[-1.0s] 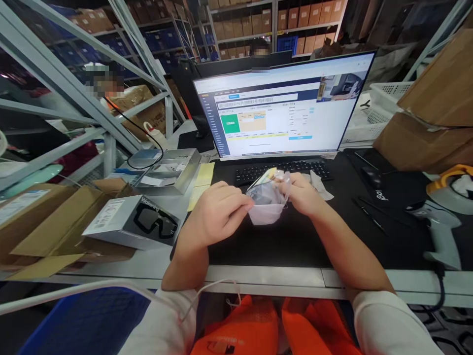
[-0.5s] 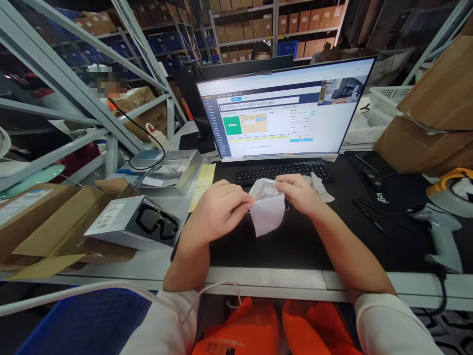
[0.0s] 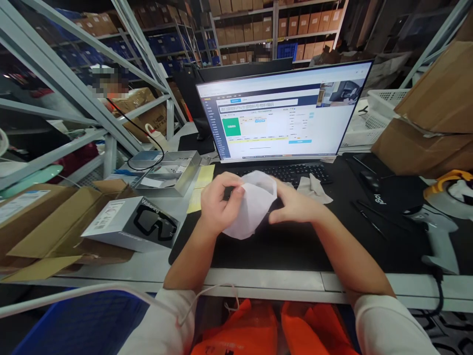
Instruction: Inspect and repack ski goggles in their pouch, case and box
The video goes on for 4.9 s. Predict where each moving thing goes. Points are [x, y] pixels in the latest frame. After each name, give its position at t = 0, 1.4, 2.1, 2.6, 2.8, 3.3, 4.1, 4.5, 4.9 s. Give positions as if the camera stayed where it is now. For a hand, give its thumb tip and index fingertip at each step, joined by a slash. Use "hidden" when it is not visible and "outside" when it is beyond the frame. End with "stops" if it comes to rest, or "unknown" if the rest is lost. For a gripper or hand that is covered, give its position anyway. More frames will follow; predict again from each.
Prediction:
white protective sleeve with lens: [251, 204] hidden [265, 247] [269, 226] [266, 234] [277, 224] [273, 199] [275, 195] [272, 183]
grey pouch with blue drawstring: hidden [269, 158] [248, 199] [258, 201] [259, 203] [253, 206] [262, 207] [262, 209] [251, 206]
left hand: [244, 187]/[245, 187] [254, 142]/[256, 143] [233, 183]/[243, 193] [239, 188]/[253, 194] [243, 191]/[256, 195] [238, 195]/[252, 202] [264, 202]/[270, 178] [263, 203]/[272, 180] [254, 187]/[258, 156]

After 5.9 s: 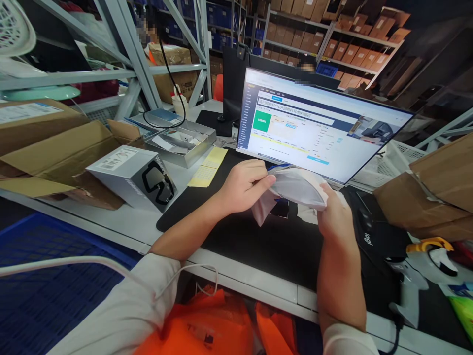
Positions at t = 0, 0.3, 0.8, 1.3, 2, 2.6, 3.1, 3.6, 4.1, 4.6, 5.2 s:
white protective sleeve with lens: [298, 187] [299, 197] [294, 210] [288, 209] [283, 195] [274, 184] [272, 185] hidden hidden hidden hidden
grey pouch with blue drawstring: [265, 202] [285, 190] [280, 206] [282, 211] [279, 192] [272, 185] [271, 187] [275, 190] [288, 180] [291, 182] [272, 199]
left hand: [276, 174]/[255, 190] [291, 201]/[273, 210] [291, 204]/[284, 186] [296, 217]/[274, 214] [282, 187]/[263, 182] [265, 177]/[263, 173] [268, 177]/[273, 177] [267, 183]/[269, 181] [264, 157]/[242, 175] [253, 141]/[235, 160] [172, 119]/[193, 170]
right hand: [317, 186]/[310, 191] [301, 186]/[302, 208] [291, 200]/[286, 209] [282, 206]/[286, 188] [287, 198]/[279, 191] [305, 197]/[299, 185] [289, 195]/[284, 205] [322, 186]/[305, 187] [378, 171]/[357, 179] [381, 171]/[363, 179] [339, 179]/[331, 186]

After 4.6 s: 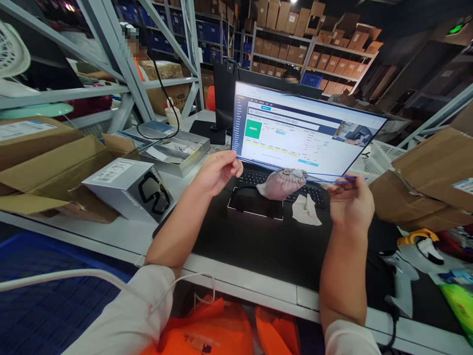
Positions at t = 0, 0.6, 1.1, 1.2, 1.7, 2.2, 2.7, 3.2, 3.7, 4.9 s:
grey pouch with blue drawstring: [282, 184] [265, 197] [247, 229] [260, 230] [314, 187] [311, 189] [283, 249] [262, 250] [254, 249] [255, 244]
black zippered goggle case: [254, 202] [254, 202] [258, 197] [258, 197] [260, 194] [261, 247] [263, 266] [265, 268] [258, 268] [255, 251]
left hand: [243, 148]/[228, 167] [169, 133]/[190, 178] [237, 177]/[238, 199] [232, 176]/[243, 203] [256, 200]/[248, 194] [251, 267]/[241, 266] [243, 256]/[248, 237] [247, 264]/[249, 239] [246, 266]/[249, 236] [242, 264]/[232, 258]
right hand: [361, 170]/[347, 178] [326, 179]/[319, 186] [232, 229]/[238, 214] [250, 220]/[256, 210] [330, 176]/[334, 175] [325, 184]/[328, 180] [310, 269]/[311, 256] [287, 261]/[285, 252] [277, 257]/[276, 251] [282, 256]/[274, 241]

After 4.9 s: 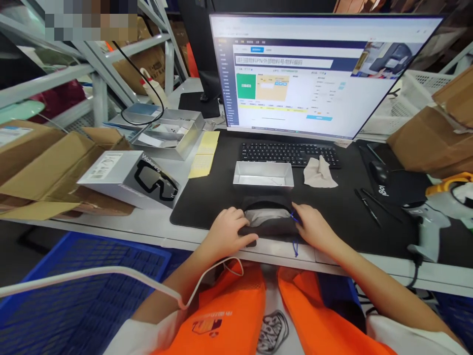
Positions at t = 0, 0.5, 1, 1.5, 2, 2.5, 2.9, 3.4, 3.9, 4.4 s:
black zippered goggle case: [269, 220] [273, 221] [273, 222] [272, 224] [267, 224] [262, 220] [261, 214] [268, 212] [285, 208] [291, 208]
left hand: [257, 234]/[247, 229] [268, 247]/[256, 226] [262, 227]/[262, 225] [250, 219]/[251, 225] [252, 219]/[244, 200] [241, 220]/[245, 218] [243, 208]/[228, 222] [283, 213]/[272, 214] [270, 219]/[272, 189] [289, 229]/[301, 205]
right hand: [296, 221]/[287, 208] [288, 214]/[299, 226] [302, 208]/[295, 210] [304, 232]/[285, 215] [273, 243]/[266, 203] [275, 230]/[260, 203] [274, 226]/[263, 198] [269, 211]/[265, 207] [298, 202]/[296, 208] [288, 185]/[289, 200]

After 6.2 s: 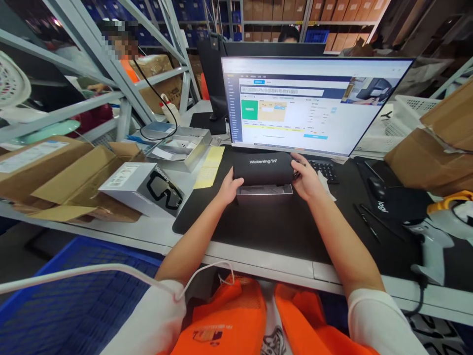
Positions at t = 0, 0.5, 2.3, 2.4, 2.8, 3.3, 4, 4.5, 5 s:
black zippered goggle case: [263, 168] [262, 186] [296, 204] [294, 206] [290, 211] [293, 211] [316, 199] [315, 208] [301, 229]
silver inner box tray: [265, 189] [265, 189] [281, 207] [280, 210] [286, 216] [289, 226] [299, 251] stops
outer box with goggle picture: [142, 189] [142, 189] [222, 169] [223, 170] [228, 174] stops
left hand: [244, 176]/[244, 160] [245, 183]/[244, 168] [216, 162]/[201, 157] unknown

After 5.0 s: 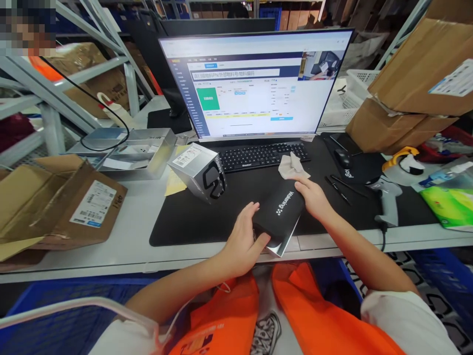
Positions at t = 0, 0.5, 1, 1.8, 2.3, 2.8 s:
black zippered goggle case: [281, 211] [280, 214] [283, 216] [277, 197] [270, 187] [285, 193]
silver inner box tray: [283, 235] [279, 219] [282, 220] [279, 203] [261, 192] [270, 194]
outer box with goggle picture: [199, 173] [199, 173] [199, 173] [199, 173] [199, 173] [197, 160]
left hand: [267, 236]/[259, 202] [256, 261]/[270, 217] [279, 250]/[293, 224] [265, 173]/[260, 174] [253, 203]/[244, 187] [167, 153]/[174, 154]
right hand: [293, 183]/[285, 183] [284, 191]/[281, 187] [284, 187]/[282, 184] [292, 225]/[293, 195] [273, 214]/[273, 180] [285, 211]/[285, 188]

